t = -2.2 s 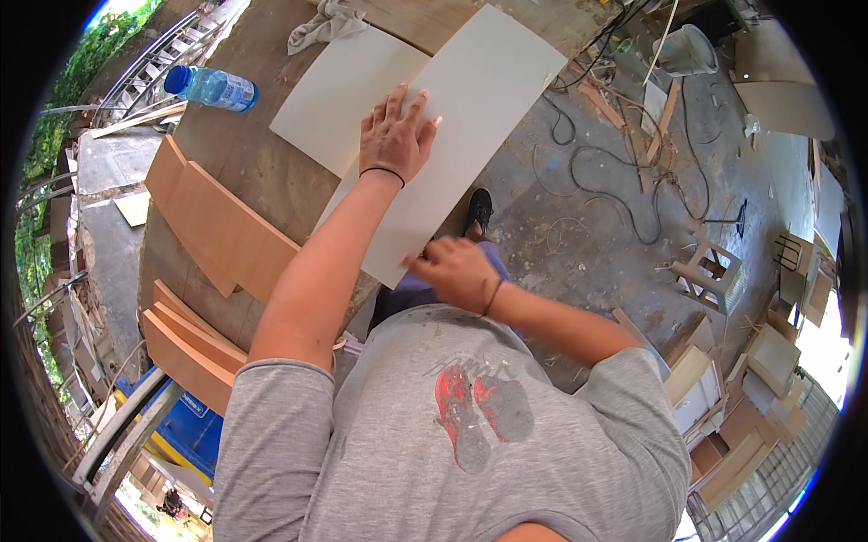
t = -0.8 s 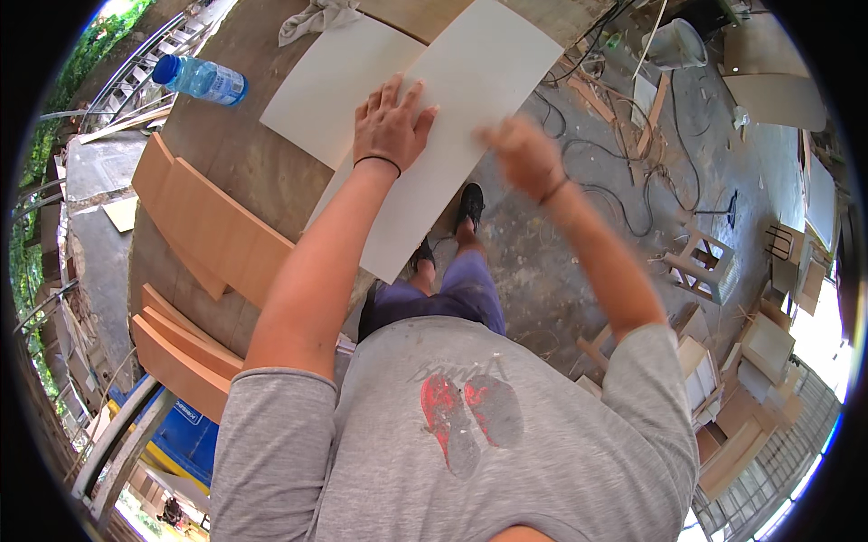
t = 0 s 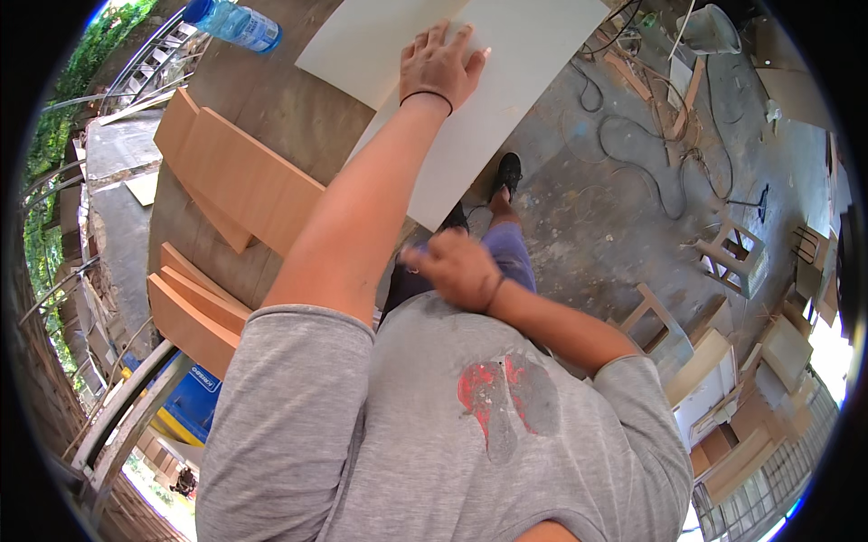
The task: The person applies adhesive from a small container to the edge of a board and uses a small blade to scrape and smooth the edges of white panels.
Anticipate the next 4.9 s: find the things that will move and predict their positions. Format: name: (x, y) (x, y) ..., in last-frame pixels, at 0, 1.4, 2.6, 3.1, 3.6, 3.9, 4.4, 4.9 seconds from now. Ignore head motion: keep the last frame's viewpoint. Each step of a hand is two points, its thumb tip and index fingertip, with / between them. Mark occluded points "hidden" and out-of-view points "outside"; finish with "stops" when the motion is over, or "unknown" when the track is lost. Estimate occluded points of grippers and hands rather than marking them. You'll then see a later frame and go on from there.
long white panel: (477, 88) (486, 78) (482, 81) (483, 80) (482, 83) (480, 79) stops
small metal scraper blade: hidden hidden (467, 195) hidden hidden hidden (464, 213) (474, 198)
left hand: (480, 53)/(464, 26) (426, 225)/(444, 133) (430, 219)/(439, 134) (441, 219)/(433, 144) (444, 218)/(428, 150) (444, 212)/(429, 150) (449, 208)/(432, 147) (455, 205)/(436, 144)
right hand: (441, 257)/(412, 240) (544, 105)/(534, 85) (501, 157)/(477, 139) (523, 136)/(509, 116) (516, 148)/(500, 125) (463, 220)/(441, 203) (478, 202)/(461, 179) (492, 185)/(480, 164)

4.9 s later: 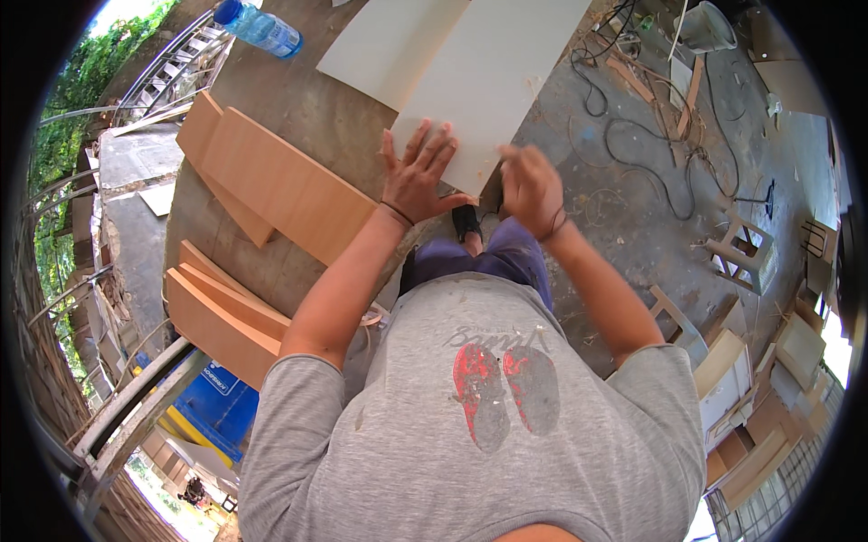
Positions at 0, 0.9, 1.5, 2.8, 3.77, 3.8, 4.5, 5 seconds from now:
long white panel: (494, 73) (491, 72) (488, 70) (489, 70) (490, 66) (491, 64) (490, 56) (492, 52)
small metal scraper blade: (491, 190) (494, 184) hidden (495, 179) (494, 182) (494, 182) (522, 135) (541, 103)
left hand: (473, 198)/(453, 141) (476, 196)/(453, 139) (475, 195)/(451, 139) (478, 196)/(455, 138) (481, 201)/(454, 144) (481, 201)/(454, 145) (472, 204)/(442, 150) (449, 108)/(403, 101)
right hand: (507, 177)/(496, 156) (508, 177)/(498, 157) (499, 203)/(487, 186) (512, 164)/(498, 152) (533, 135)/(506, 127) (532, 132)/(506, 123) (552, 64)/(536, 51) (545, 115)/(531, 98)

